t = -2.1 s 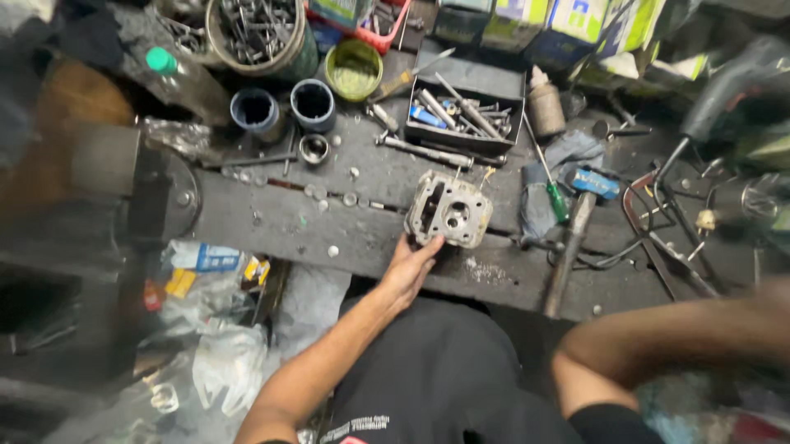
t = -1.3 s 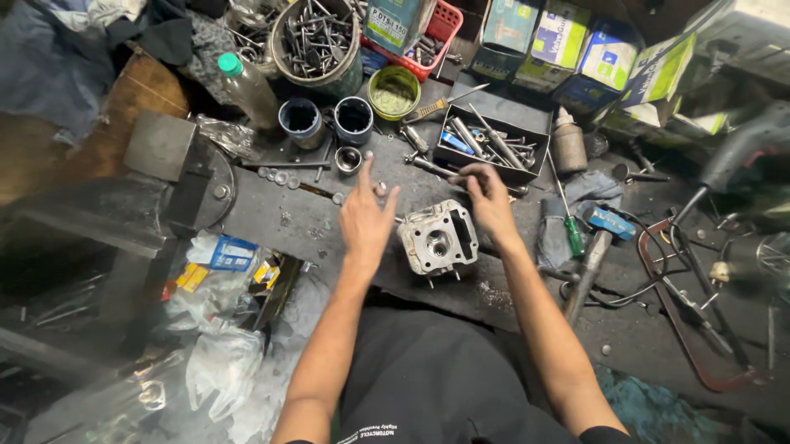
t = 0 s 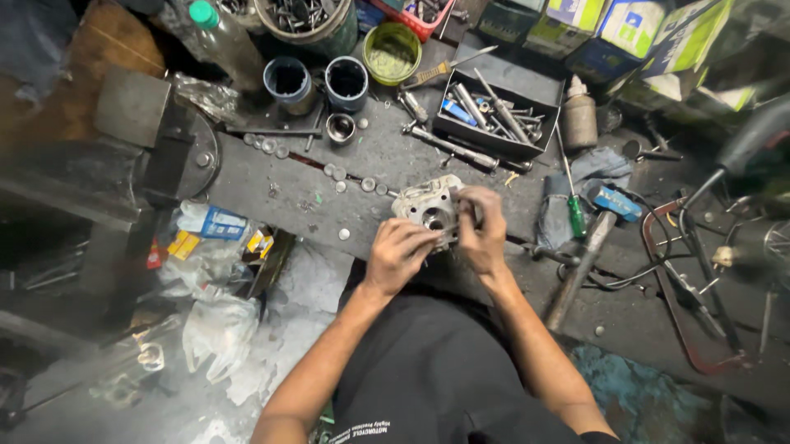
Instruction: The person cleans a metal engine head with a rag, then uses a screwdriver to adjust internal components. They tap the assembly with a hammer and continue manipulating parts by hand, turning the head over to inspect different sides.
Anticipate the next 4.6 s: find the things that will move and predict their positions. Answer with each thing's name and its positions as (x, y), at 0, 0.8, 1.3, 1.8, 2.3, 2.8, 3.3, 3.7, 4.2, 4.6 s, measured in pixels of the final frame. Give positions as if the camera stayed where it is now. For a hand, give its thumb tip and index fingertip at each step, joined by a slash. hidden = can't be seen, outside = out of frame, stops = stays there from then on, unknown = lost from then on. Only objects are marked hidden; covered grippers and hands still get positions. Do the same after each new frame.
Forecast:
left hand: (435, 242)/(434, 233) (437, 263)/(406, 196) (429, 258)/(402, 226) (423, 246)/(424, 236) (425, 245)/(418, 234) (427, 251)/(420, 236) (426, 245)/(422, 230) (428, 246)/(424, 233) stops
right hand: (464, 203)/(464, 192) (447, 222)/(459, 218) (450, 250)/(446, 225) (443, 252)/(446, 225) (443, 254)/(441, 235) (445, 255)/(441, 235) (437, 247)/(438, 224) (441, 244)/(441, 224) (438, 244)/(441, 226) (441, 241)/(446, 220)

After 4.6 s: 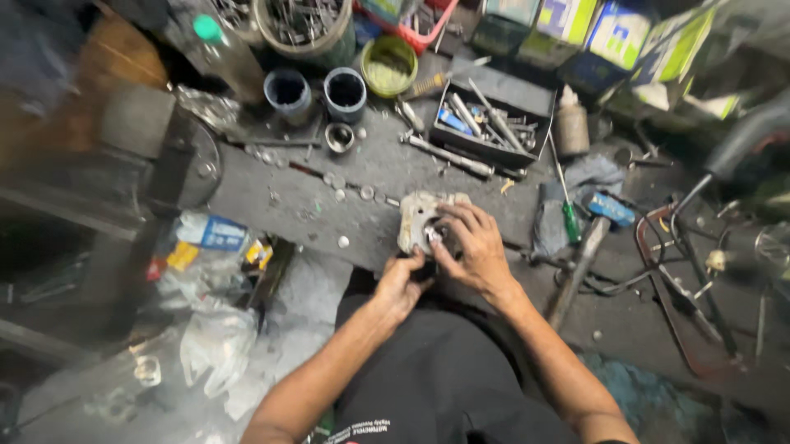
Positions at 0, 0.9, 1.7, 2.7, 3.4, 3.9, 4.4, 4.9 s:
metal engine cylinder head: (434, 223) (433, 231) (433, 231) (446, 247) (392, 238) (395, 242) (400, 238) (400, 235)
left hand: (422, 254)/(421, 240) (372, 253)/(383, 240) (402, 198)/(405, 189) (485, 216)/(495, 201) (378, 282)/(367, 261) (399, 265)/(390, 241) (400, 264)/(396, 243) (400, 262)/(398, 241)
right hand: (435, 244)/(439, 223) (388, 161)/(391, 157) (485, 219)/(494, 210) (529, 284)/(549, 246) (407, 230)/(422, 225) (411, 253)/(416, 243) (413, 268)/(408, 244) (412, 266)/(409, 242)

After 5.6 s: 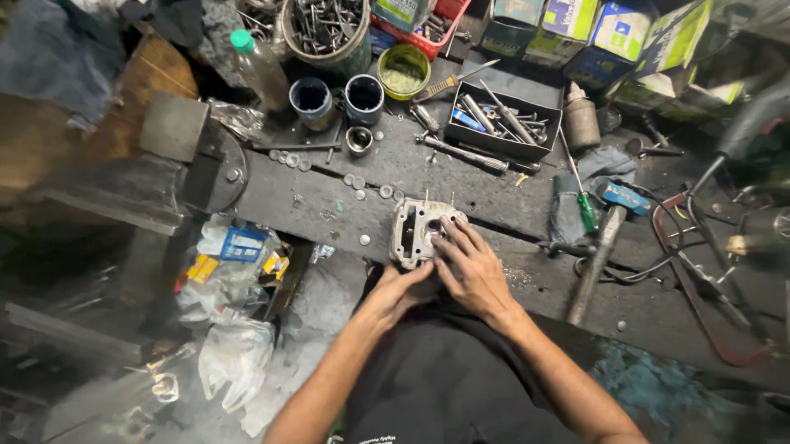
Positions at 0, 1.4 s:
metal engine cylinder head: (426, 233) (438, 219)
left hand: (428, 267)/(421, 250) (438, 213)/(429, 195)
right hand: (440, 261)/(438, 234) (468, 198)/(468, 187)

